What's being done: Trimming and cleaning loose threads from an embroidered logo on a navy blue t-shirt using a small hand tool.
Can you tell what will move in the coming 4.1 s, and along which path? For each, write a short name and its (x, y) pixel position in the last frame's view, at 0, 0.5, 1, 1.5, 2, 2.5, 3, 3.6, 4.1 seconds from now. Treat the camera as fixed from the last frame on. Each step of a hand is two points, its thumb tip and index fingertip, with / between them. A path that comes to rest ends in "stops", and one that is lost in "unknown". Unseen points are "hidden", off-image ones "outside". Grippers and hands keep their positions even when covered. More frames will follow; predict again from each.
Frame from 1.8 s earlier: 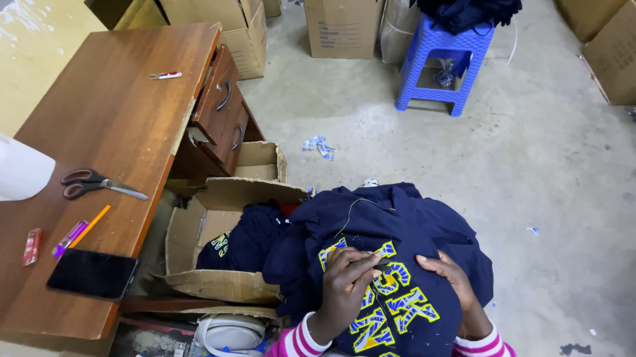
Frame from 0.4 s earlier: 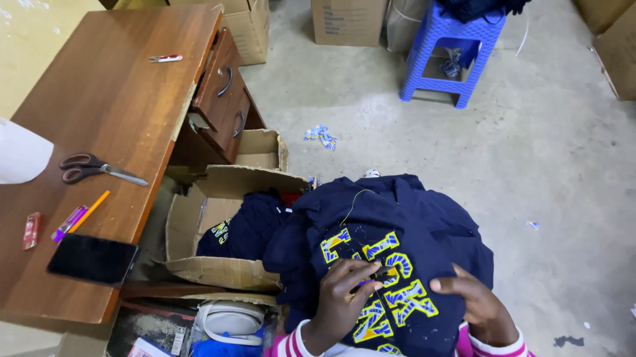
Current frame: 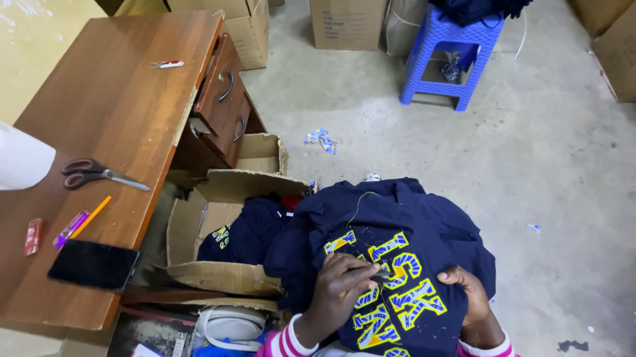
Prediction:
small purple thread snips: (378, 274) (381, 282) (381, 274) (383, 263) (374, 246) (374, 289) (386, 282) stops
left hand: (377, 281)/(378, 267) (386, 289)/(384, 276) (383, 284)/(379, 270) (381, 263)/(391, 261) (373, 253)/(376, 241) (383, 293)/(376, 274) (387, 290)/(384, 276) (382, 286)/(378, 270) (382, 287)/(380, 273)
right hand: (439, 276)/(413, 269) (443, 280)/(417, 276) (443, 280)/(416, 272) (435, 278)/(406, 275) (429, 306)/(409, 286) (440, 290)/(416, 276) (442, 302)/(424, 287) (448, 313)/(445, 304) (450, 310)/(448, 306)

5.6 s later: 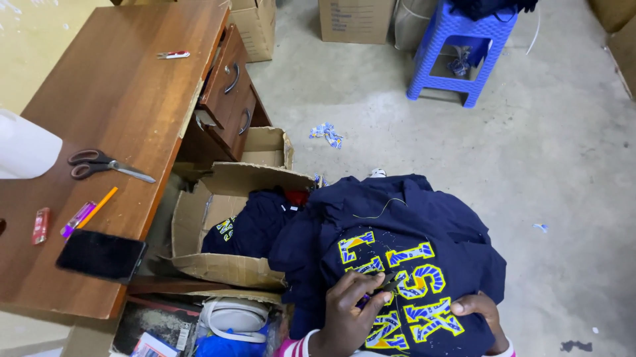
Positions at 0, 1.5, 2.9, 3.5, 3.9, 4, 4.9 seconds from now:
right hand: (451, 301)/(434, 284) (452, 292)/(409, 274) (449, 285)/(414, 279) (449, 286)/(413, 278) (450, 289)/(409, 276) (448, 290)/(410, 282) (448, 289)/(414, 283)

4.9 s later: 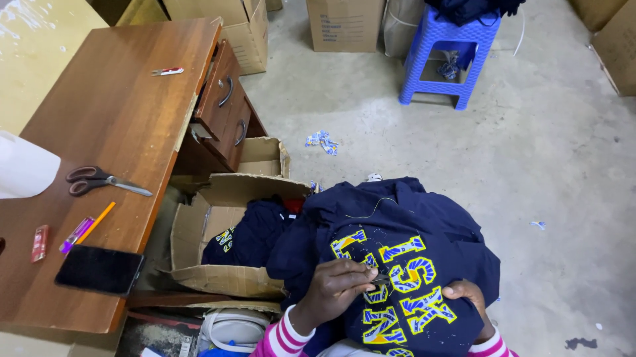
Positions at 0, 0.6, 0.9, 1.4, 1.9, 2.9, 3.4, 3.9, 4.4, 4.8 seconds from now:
small purple thread snips: (377, 281) (378, 286) (380, 287) (382, 288) (390, 309) (398, 299) (399, 296) (410, 309) (410, 309) (416, 312)
left hand: (375, 287)/(375, 275) (375, 293)/(376, 283) (378, 293)/(377, 285) (381, 293)/(382, 287) (388, 313)/(391, 301) (396, 303)/(398, 290) (397, 298)/(401, 293) (409, 316)/(413, 304) (408, 314)/(415, 305) (412, 317)/(419, 308)
right hand: (440, 286)/(408, 282) (441, 281)/(414, 275) (439, 286)/(406, 281) (437, 287)/(405, 274) (439, 283)/(419, 280) (431, 279)/(424, 268) (433, 276)/(422, 268) (422, 280)/(408, 266) (419, 277)/(406, 269) (417, 278)/(405, 271)

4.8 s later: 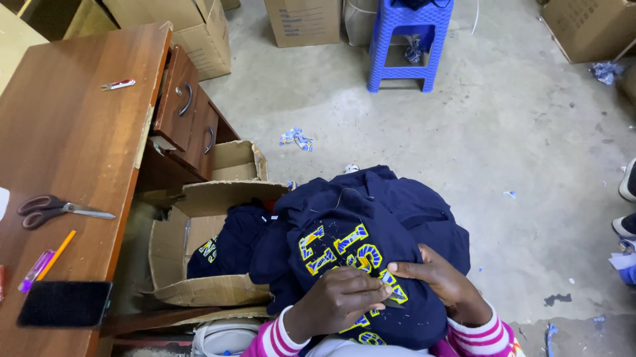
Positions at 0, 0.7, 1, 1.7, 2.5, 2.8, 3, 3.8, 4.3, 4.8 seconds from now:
small purple thread snips: (387, 299) (383, 288) (382, 289) (378, 287) (379, 289) (378, 294) (376, 290) (347, 278) (353, 280) (349, 247)
left hand: (384, 305)/(389, 295) (382, 299)/(385, 292) (382, 300)/(385, 292) (375, 295)/(377, 285) (380, 296)/(382, 288) (379, 298)/(378, 287) (379, 298)/(379, 287) (363, 277)/(362, 262) (365, 283)/(368, 268) (351, 249)/(347, 236)
right hand: (386, 266)/(374, 260) (386, 270)/(374, 262) (385, 271)/(372, 263) (388, 268)/(376, 259) (385, 268)/(377, 261) (388, 268)/(376, 259) (387, 269)/(376, 260) (391, 273)/(373, 251) (366, 240)/(361, 236) (381, 232)/(377, 225)

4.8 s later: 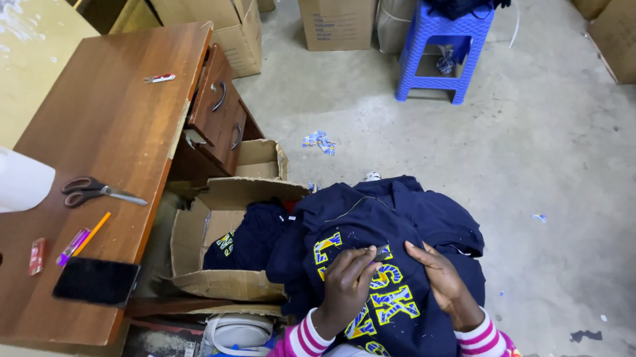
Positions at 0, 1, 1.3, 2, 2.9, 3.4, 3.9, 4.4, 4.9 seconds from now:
navy t-shirt with ISK LIONS logo: (388, 264) (387, 264) (387, 264) (386, 265) (421, 264) (408, 270) (392, 267) (380, 261) (389, 258)
small purple thread snips: (376, 259) (360, 265) (372, 259) (325, 263) (402, 277) (341, 256) (313, 264) (345, 310) (341, 294)
left hand: (377, 261)/(375, 248) (371, 262)/(370, 249) (371, 266)/(374, 257) (336, 263)/(337, 248) (405, 278)/(413, 268) (358, 255)/(355, 242) (327, 256)/(330, 265) (370, 308)/(366, 317) (359, 289)/(355, 296)
right hand: (407, 247)/(402, 238) (420, 262)/(407, 245) (419, 267)/(406, 250) (438, 237)/(459, 244) (459, 290)/(463, 234) (426, 333)/(409, 329) (369, 331)/(354, 310) (426, 282)/(422, 275) (447, 289)/(447, 266)

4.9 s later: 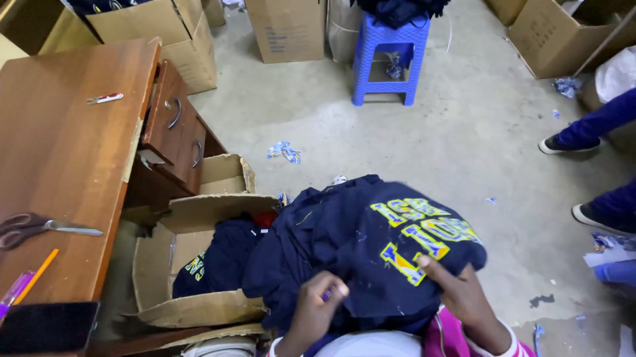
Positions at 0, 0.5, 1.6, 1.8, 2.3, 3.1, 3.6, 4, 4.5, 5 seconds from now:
small purple thread snips: (328, 295) (374, 276) (390, 277) (393, 275) (395, 277) (400, 283) (401, 277) (411, 271) (417, 272) (415, 277)
left hand: (345, 287)/(342, 295) (372, 276)/(388, 268) (388, 277)/(395, 267) (390, 277)/(396, 267) (390, 274)/(399, 269) (393, 284)/(401, 273) (396, 281)/(402, 265) (405, 278)/(411, 261) (411, 280)/(418, 263) (411, 276)/(420, 268)
right hand: (426, 274)/(423, 253) (421, 275)/(419, 253) (422, 276)/(419, 248) (423, 275)/(421, 249) (422, 278)/(421, 249) (421, 276)/(419, 247) (447, 261)/(422, 248) (444, 283)/(438, 257) (444, 283)/(428, 261) (436, 292)/(425, 267)

